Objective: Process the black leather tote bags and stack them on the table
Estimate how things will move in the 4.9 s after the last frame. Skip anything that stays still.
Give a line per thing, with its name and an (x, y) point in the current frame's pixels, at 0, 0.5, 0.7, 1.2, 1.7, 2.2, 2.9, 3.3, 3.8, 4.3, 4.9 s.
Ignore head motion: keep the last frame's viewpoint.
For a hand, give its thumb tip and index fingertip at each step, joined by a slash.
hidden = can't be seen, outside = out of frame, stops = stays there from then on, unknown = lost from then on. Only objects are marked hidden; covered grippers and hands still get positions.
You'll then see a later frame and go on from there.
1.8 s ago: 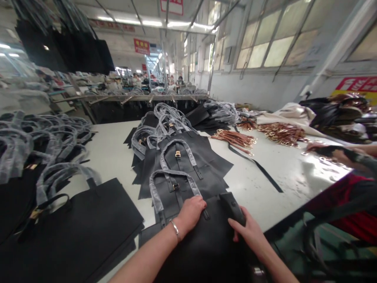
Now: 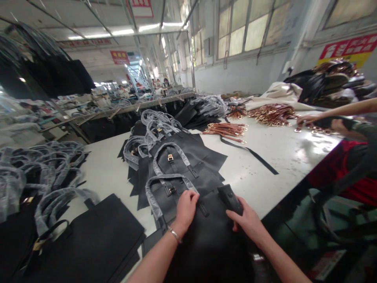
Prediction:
black leather tote bag panel with wrapped handle: (203, 242) (198, 248) (196, 251) (196, 248) (195, 243) (195, 247) (199, 271) (199, 268) (199, 264) (196, 255) (189, 237)
black handheld trimmer with hose: (233, 204) (222, 218) (218, 219) (220, 206) (225, 201) (227, 191) (199, 237) (197, 233) (178, 237) (163, 248) (198, 204)
right hand: (227, 209)/(231, 197) (225, 238)/(220, 214) (216, 234)/(211, 218) (215, 215)/(216, 208) (214, 198)/(220, 199) (214, 193)/(216, 186) (195, 251)/(192, 236) (191, 245)/(194, 235) (173, 251)/(173, 235) (157, 264)/(158, 257) (189, 217)/(194, 209)

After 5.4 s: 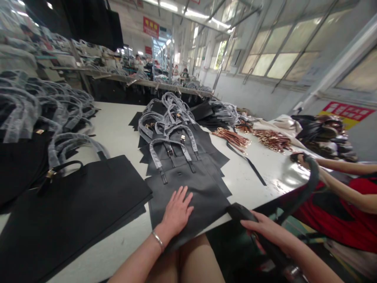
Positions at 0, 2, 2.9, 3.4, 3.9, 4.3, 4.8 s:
black leather tote bag panel with wrapped handle: (187, 198) (187, 225) (178, 206) (179, 213) (187, 224) (184, 231) (183, 231)
black handheld trimmer with hose: (247, 219) (213, 204) hidden hidden (213, 203) (206, 211) (191, 213)
left hand: (190, 204)/(191, 191) (195, 194)/(192, 179) (168, 157)/(168, 159) (170, 165)/(175, 176) (175, 204)/(173, 207) (175, 206)/(175, 207) (176, 208)/(178, 208)
right hand: (240, 219)/(240, 218) (212, 213)/(218, 195) unknown

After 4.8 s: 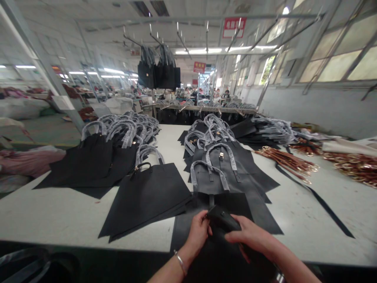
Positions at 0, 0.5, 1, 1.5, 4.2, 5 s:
black leather tote bag panel with wrapped handle: (218, 240) (218, 243) (218, 243) (218, 241) (201, 230) (214, 247)
black handheld trimmer with hose: (227, 222) (226, 223) (232, 220) (227, 213) (283, 250) (245, 222)
left hand: (213, 215)/(214, 216) (212, 213)/(215, 213) (212, 211)/(215, 218) (211, 210)/(217, 218) (229, 201)/(225, 210) (217, 236)/(222, 228)
right hand: (226, 234)/(218, 222) (227, 235)/(220, 224) (232, 232)/(225, 214) (226, 223)/(223, 207) (278, 261)/(277, 240) (239, 224)/(238, 218)

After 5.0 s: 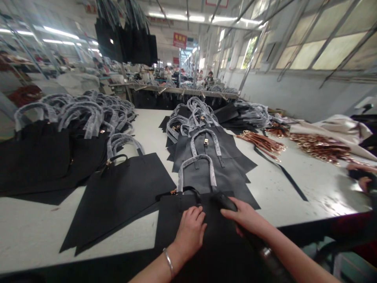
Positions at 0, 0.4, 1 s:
black handheld trimmer with hose: (230, 207) (221, 212) (205, 202)
left hand: (204, 223)/(208, 215) (195, 232)/(199, 224) (179, 229)/(185, 228)
right hand: (224, 210)/(223, 204) (219, 223)/(215, 208) (201, 213)/(198, 197)

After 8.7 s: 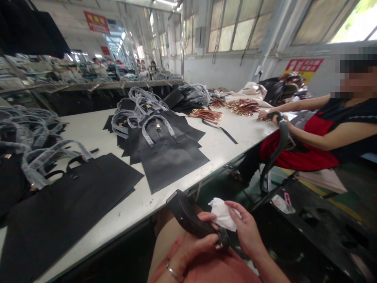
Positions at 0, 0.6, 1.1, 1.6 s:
black handheld trimmer with hose: (190, 219) (185, 216) (184, 216) (181, 215)
white tissue: (223, 214) (220, 209) (223, 220) (263, 253)
left hand: (217, 238)/(216, 218) (210, 230)/(209, 213) (209, 228)/(206, 211) (207, 224)/(204, 206)
right hand: (228, 208)/(225, 203) (232, 214)/(231, 204) (238, 219)/(235, 217) (273, 248)/(267, 244)

